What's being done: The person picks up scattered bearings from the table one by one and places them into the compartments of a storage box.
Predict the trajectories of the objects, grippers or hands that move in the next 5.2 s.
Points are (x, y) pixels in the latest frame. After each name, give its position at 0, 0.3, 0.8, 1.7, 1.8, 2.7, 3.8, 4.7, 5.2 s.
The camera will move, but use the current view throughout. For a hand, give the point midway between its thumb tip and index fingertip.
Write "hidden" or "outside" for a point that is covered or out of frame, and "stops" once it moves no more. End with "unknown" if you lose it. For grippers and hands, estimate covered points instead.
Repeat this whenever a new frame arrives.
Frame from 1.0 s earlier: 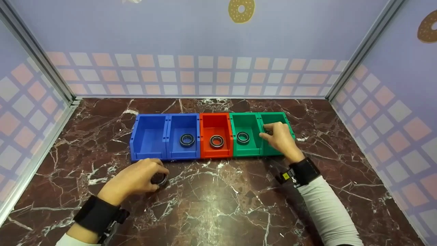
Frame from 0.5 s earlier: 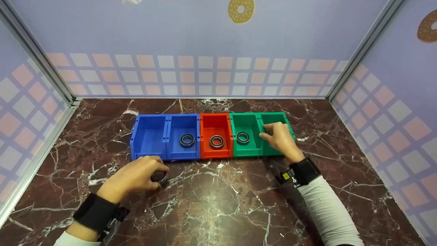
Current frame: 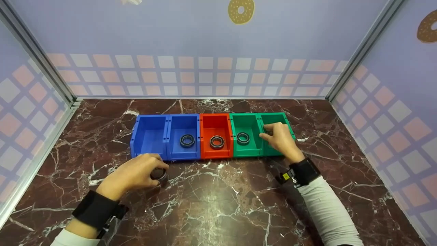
black ring bearing: (158, 174) (158, 171) (156, 167) (153, 158) (153, 157) (152, 146) (149, 134) stops
left hand: (161, 173) (161, 171) (159, 166) (157, 157) (157, 156) (156, 145) (152, 132) stops

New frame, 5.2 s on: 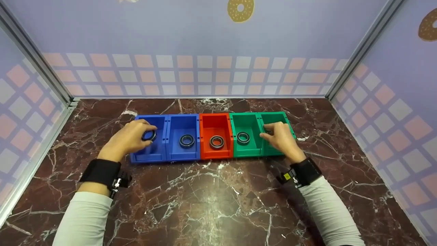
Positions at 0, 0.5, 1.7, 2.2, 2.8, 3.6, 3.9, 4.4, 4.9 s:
black ring bearing: (148, 135) (150, 137) (154, 141) stops
left hand: (152, 132) (153, 133) (156, 137) (155, 140) (154, 142) (155, 143) (154, 143) (155, 143) (156, 134)

